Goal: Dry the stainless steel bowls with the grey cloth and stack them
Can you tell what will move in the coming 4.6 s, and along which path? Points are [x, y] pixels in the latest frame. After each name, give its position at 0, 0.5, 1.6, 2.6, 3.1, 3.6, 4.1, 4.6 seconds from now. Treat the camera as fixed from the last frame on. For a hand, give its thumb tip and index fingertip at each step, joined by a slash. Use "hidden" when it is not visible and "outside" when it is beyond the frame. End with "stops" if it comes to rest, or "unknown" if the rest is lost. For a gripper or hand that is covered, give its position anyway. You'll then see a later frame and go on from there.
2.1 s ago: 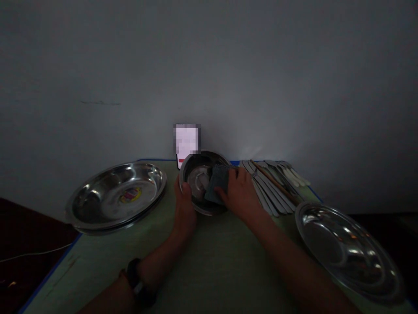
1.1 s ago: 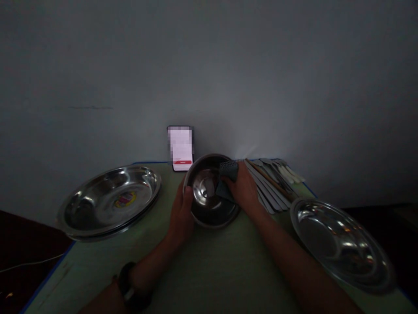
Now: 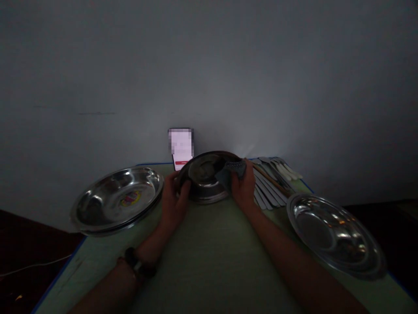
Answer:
small stainless steel bowl: [210, 177] [205, 177] [207, 175] [203, 156] [206, 117] [206, 130] [214, 139] [205, 121]
grey cloth: [231, 174] [221, 168] [222, 180] [215, 136] [224, 139] [233, 133] [246, 120] [231, 131]
left hand: [190, 181]/[183, 173] [191, 184]/[185, 167] [190, 182]/[184, 166] [194, 142]/[202, 139] [192, 127]/[184, 116] [191, 128]/[180, 95] [195, 119]/[200, 98] [193, 126]/[180, 94]
right hand: [234, 171]/[236, 162] [225, 168]/[216, 161] [222, 170]/[223, 169] [224, 137]/[215, 125] [223, 132]/[225, 131] [226, 131]/[230, 122] [238, 117]/[247, 116] [222, 132]/[228, 126]

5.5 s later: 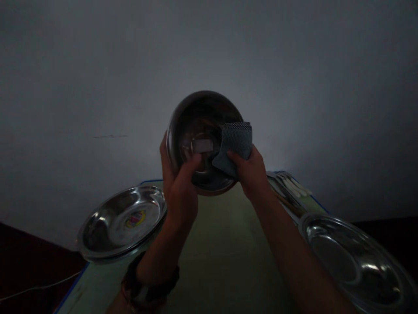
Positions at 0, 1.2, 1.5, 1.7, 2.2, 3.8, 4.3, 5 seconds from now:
small stainless steel bowl: [206, 142] [207, 151] [211, 188] [209, 190] [210, 194] [195, 136] [207, 155] [202, 200]
grey cloth: [234, 147] [234, 146] [224, 158] [219, 160] [219, 163] [220, 152] [231, 150] [214, 162]
left hand: [198, 152]/[173, 124] [193, 153]/[184, 129] [200, 162]/[209, 155] [201, 162]/[209, 160] [203, 164]/[209, 164] [174, 159]/[152, 135] [187, 140]/[190, 124] [198, 165]/[209, 159]
right hand: [230, 150]/[235, 142] [232, 155]/[238, 142] [230, 166]/[227, 154] [220, 169]/[227, 138] [227, 163]/[219, 149] [212, 159]/[225, 150] [225, 158]/[237, 149] [214, 166]/[215, 157]

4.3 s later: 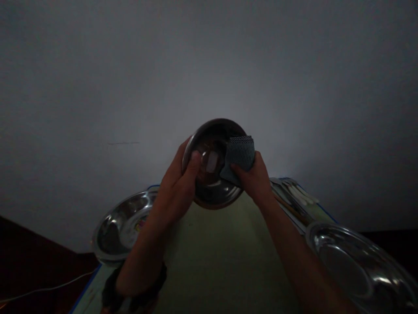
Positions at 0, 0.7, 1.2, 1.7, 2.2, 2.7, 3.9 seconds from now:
small stainless steel bowl: [216, 163] [212, 206] [214, 206] [213, 206] [212, 200] [222, 148] [199, 165]
grey cloth: [238, 158] [223, 169] [224, 170] [224, 170] [226, 166] [232, 164] [250, 170]
left hand: [201, 150]/[202, 134] [209, 173]/[218, 167] [212, 174]/[217, 176] [213, 175]/[218, 176] [208, 169]/[216, 170] [206, 157]/[198, 134] [185, 151]/[183, 149]
right hand: [232, 165]/[244, 156] [222, 173]/[223, 164] [221, 173]/[224, 167] [221, 174]/[224, 168] [223, 170]/[228, 166] [229, 162]/[228, 157] [261, 153]/[247, 162]

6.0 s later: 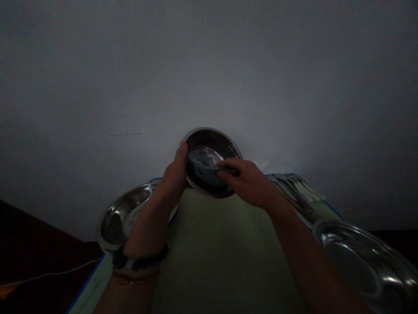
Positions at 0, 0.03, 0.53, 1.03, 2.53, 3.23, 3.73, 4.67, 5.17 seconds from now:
small stainless steel bowl: [212, 162] [212, 163] [213, 168] [221, 172] hidden [225, 164] [225, 168] hidden hidden
grey cloth: [209, 169] [209, 167] [241, 153] [216, 171] [221, 179] [241, 161] [223, 169] [231, 168] [229, 168]
left hand: [187, 142]/[203, 149] [188, 142]/[203, 149] [191, 144]/[199, 154] [196, 146]/[213, 161] unknown
right hand: [218, 173]/[213, 171] [220, 170]/[215, 169] [259, 142]/[252, 146] [211, 170]/[207, 168] [209, 194]/[199, 181] [217, 175]/[222, 153] [205, 186]/[191, 164] [218, 184]/[213, 177] [214, 184]/[212, 164]

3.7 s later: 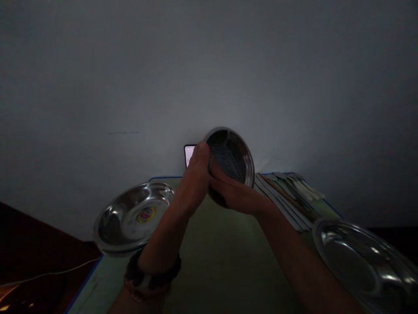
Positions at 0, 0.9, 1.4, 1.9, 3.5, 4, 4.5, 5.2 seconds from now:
small stainless steel bowl: [227, 167] hidden hidden [224, 171] [203, 151] [208, 146] [233, 143] [232, 200]
grey cloth: [225, 168] [233, 167] [230, 167] [223, 171] [212, 173] [221, 165] [237, 158] [233, 171]
right hand: [207, 186]/[192, 163] [220, 183]/[215, 176] [215, 184]/[213, 163] [209, 186]/[208, 163] [205, 191]/[196, 177] [223, 166]/[229, 157] [228, 162]/[248, 144] [233, 168]/[232, 159]

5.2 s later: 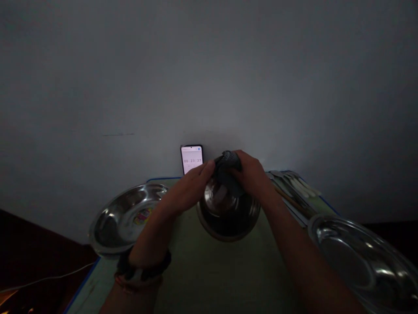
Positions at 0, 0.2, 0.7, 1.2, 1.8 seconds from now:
small stainless steel bowl: [228, 200] [222, 185] [231, 158] [242, 225] [232, 229]
grey cloth: [229, 170] [237, 163] [242, 164] [252, 203] [238, 209]
left hand: [217, 160]/[228, 168] [217, 161]/[212, 153] [217, 171]/[216, 136] [217, 170]/[213, 169] [208, 172]/[207, 167]
right hand: [228, 168]/[228, 159] [234, 161]/[235, 159] [239, 159]/[242, 158] [248, 195]/[244, 194] [235, 204]/[233, 200]

